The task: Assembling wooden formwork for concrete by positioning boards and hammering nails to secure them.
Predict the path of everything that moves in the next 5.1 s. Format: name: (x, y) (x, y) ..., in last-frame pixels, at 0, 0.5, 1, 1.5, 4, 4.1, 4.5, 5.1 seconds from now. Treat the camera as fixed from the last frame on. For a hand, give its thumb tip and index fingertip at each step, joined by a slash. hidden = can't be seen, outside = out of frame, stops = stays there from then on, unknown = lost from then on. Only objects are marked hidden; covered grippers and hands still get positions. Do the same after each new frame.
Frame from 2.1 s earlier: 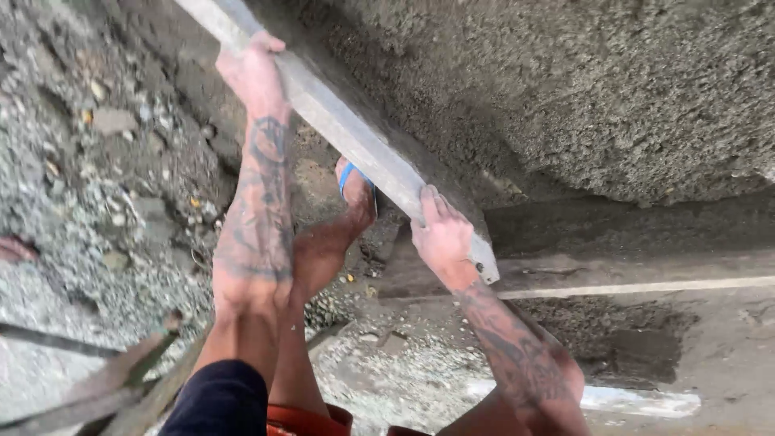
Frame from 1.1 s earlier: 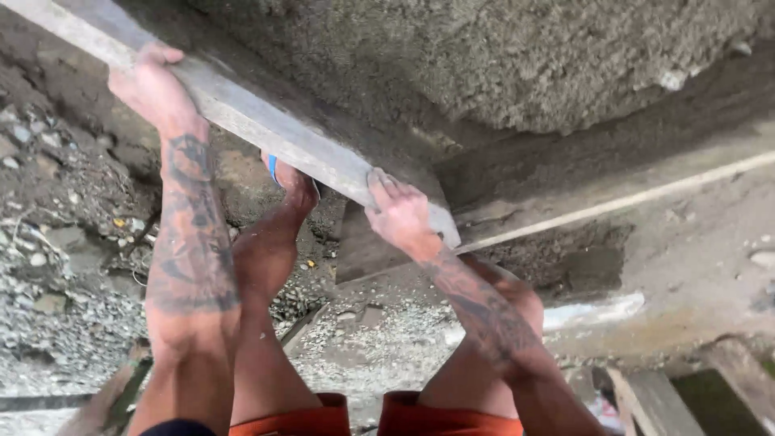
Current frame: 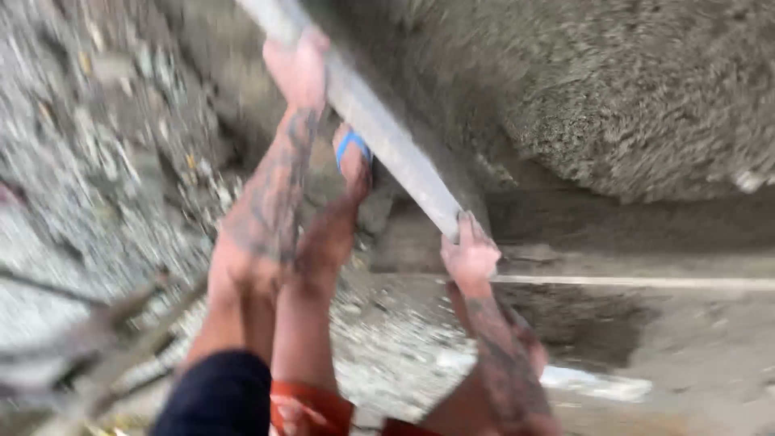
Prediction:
grey cement-stained wooden board: (325, 67) (334, 94) (394, 181) (408, 254) (297, 286) (297, 286) (297, 286) (423, 187)
claw hammer: hidden hidden hidden hidden (509, 426) outside (291, 349) (399, 242)
left hand: (319, 56)/(311, 48) (309, 52)/(290, 41) (311, 173)/(287, 160) (374, 221)/(351, 197) (430, 386)/(433, 378) (430, 426)/(443, 408) (325, 352)/(331, 363) (379, 273)/(377, 260)
right hand: (451, 245)/(465, 221) (450, 244)/(461, 224) (452, 227)/(467, 215) (451, 235)/(471, 227) (513, 427)/(506, 420) outside outside/(441, 420) (467, 238)/(468, 247)

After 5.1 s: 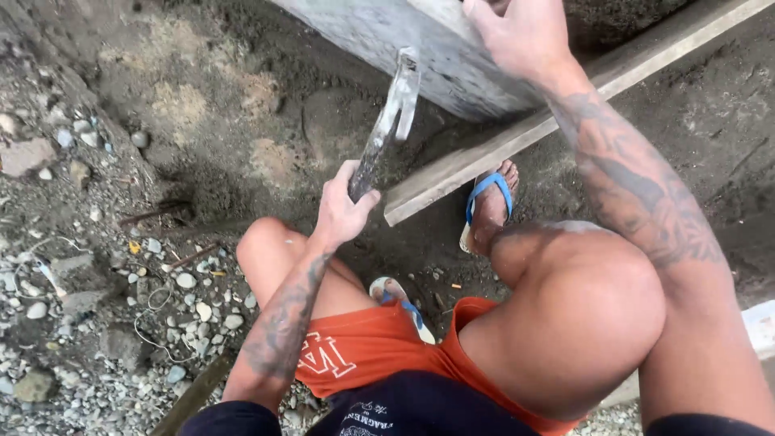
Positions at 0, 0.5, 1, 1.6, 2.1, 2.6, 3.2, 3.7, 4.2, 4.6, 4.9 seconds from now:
grey cement-stained wooden board: (387, 30) (374, 30) (358, 9) outside outside (355, 5) (355, 8) (352, 8) (390, 29) (381, 34) (398, 29)
claw hammer: (385, 125) (388, 138) (387, 140) (380, 142) (376, 138) (379, 133) (370, 213) (307, 123) (363, 154) (393, 189) (389, 187)
rusty rebar stake: hidden hidden (515, 3) outside outside (520, 1) outside outside (493, 2) (499, 15) outside
left hand: (376, 193)/(367, 177) (364, 186)/(365, 184) (354, 181)/(359, 167) (348, 174)/(344, 165) (343, 165)/(343, 162) (349, 155)/(355, 156) (390, 162)/(386, 164) (304, 185)/(299, 182) (364, 220)/(358, 221) (370, 236)/(363, 208) (362, 234)/(357, 206)
right hand: outside/(478, 24) (470, 31)/(474, 35) (474, 36)/(520, 22) (478, 39)/(517, 23) (475, 42)/(522, 23) (476, 41)/(520, 26) (474, 46)/(508, 31) (472, 47)/(508, 22) (474, 52)/(524, 24) (474, 82)/(521, 59) (500, 50)/(557, 39)

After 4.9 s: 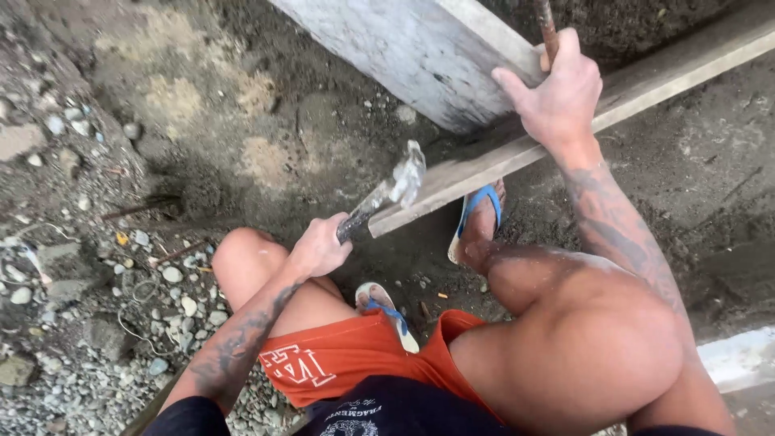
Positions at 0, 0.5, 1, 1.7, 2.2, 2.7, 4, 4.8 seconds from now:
grey cement-stained wooden board: (394, 42) (396, 39) (383, 20) (366, 26) (372, 27) (372, 18) (393, 25) (399, 34)
claw hammer: (379, 197) (388, 189) (386, 131) (392, 131) (401, 154) (394, 155) (364, 196) (370, 143)
rusty rebar stake: (547, 27) (477, 37) (465, 112) (568, 11) (564, 35) (560, 37) (561, 51) (562, 50)
left hand: (348, 243)/(345, 214) (358, 229)/(358, 203) (360, 178)/(364, 176) (367, 185)/(375, 179) (379, 182)/(369, 170) (352, 177)/(361, 162) (388, 180)/(376, 176) (335, 171)/(335, 169)
right hand: (492, 72)/(548, 66) (505, 57)/(547, 61) (488, 78)/(530, 88) (497, 93)/(516, 42) (502, 92)/(524, 62) (499, 89)/(531, 53) (503, 88)/(531, 58) (505, 88)/(524, 61)

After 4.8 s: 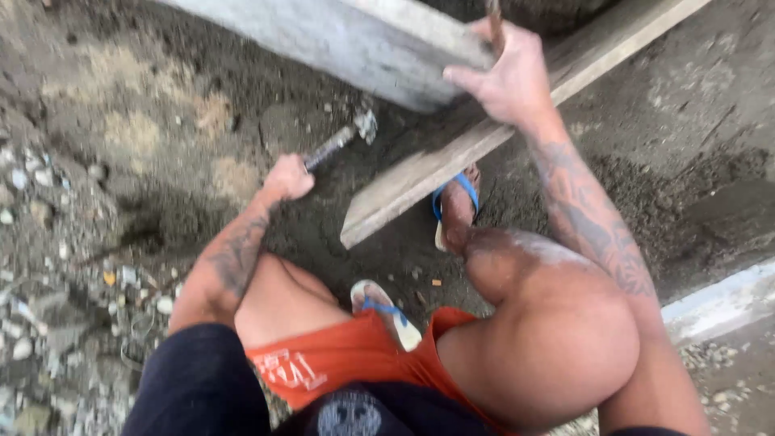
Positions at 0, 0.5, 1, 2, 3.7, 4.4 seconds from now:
grey cement-stained wooden board: (327, 34) (332, 32) (332, 38) (334, 52) (329, 11) (319, 34)
brown wooden plank: (581, 58) (581, 58) (581, 58) (581, 58) (581, 58) (533, 83)
claw hammer: (335, 143) (333, 149) (339, 145) (285, 158) (290, 168) (290, 168)
rusty rebar stake: (495, 24) (496, 23) (496, 28) (478, 6) outside hidden
left hand: (304, 177)/(304, 175) (307, 175)/(302, 175) (307, 181)/(316, 168) (251, 200)/(254, 192) (233, 14)/(208, 15) (373, 206)/(384, 185)
right hand: (445, 72)/(459, 41) (444, 73)/(467, 38) (443, 75)/(462, 40) (462, 26)/(453, 17) outside outside

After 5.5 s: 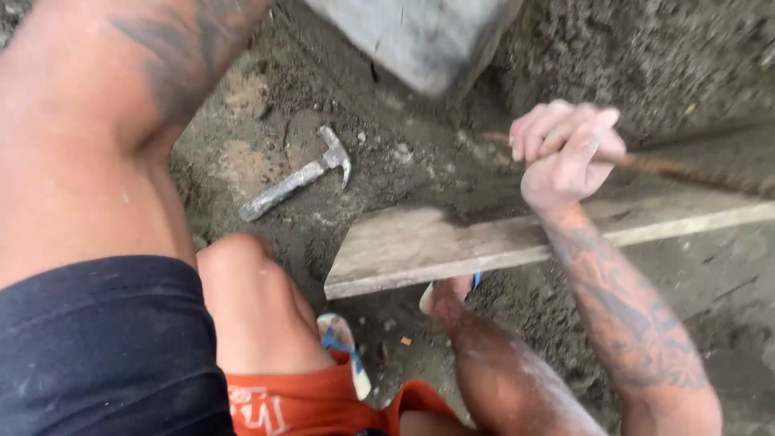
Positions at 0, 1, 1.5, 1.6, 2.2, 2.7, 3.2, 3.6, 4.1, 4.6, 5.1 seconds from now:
grey cement-stained wooden board: hidden hidden hidden hidden (5, 177) outside stops
claw hammer: (300, 179) (300, 179) (300, 179) (300, 179) (300, 179) (300, 179) (306, 165) (306, 159) (271, 155) (254, 216) (195, 170)
rusty rebar stake: (618, 160) (514, 153) (461, 152) (462, 150) (449, 145) (425, 136) (401, 141) (408, 140) (411, 143) (399, 135) (399, 103)
right hand: (610, 124)/(548, 159) (498, 124)/(492, 172) (444, 127)/(436, 160) (441, 128)/(433, 156) (427, 126)/(430, 153) (410, 115)/(420, 154) (380, 132)/(402, 160) (379, 138)/(408, 159) (383, 139)/(398, 162) (378, 143)/(391, 153) (396, 88)/(373, 79)

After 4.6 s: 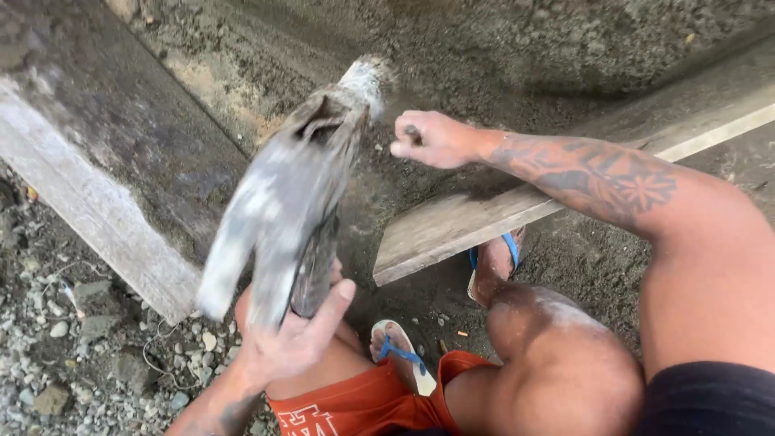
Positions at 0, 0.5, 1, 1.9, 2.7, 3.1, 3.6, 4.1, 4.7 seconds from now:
claw hammer: (309, 218) (253, 197) (302, 192) (345, 249) (138, 407) (322, 219) (201, 210) (334, 202) (343, 192)
rusty rebar stake: (412, 134) (406, 102) (402, 131) (404, 158) (402, 144) (403, 148) (410, 146) (408, 155) (411, 149)
left hand: (346, 283)/(340, 268) (304, 265)/(290, 246) (332, 263)/(325, 245) (353, 323)/(348, 306) (311, 330)/(294, 332) (343, 303)/(332, 305) (328, 320)/(305, 329) (334, 294)/(326, 299) (344, 294)/(336, 299)
right hand: (395, 145)/(409, 152) (400, 90)/(380, 88) (393, 146)/(403, 156) (414, 161)/(428, 167) (407, 158)/(420, 171) (410, 157)/(422, 169) (413, 161)/(423, 171) (412, 167)/(427, 175) (412, 168)/(425, 178)

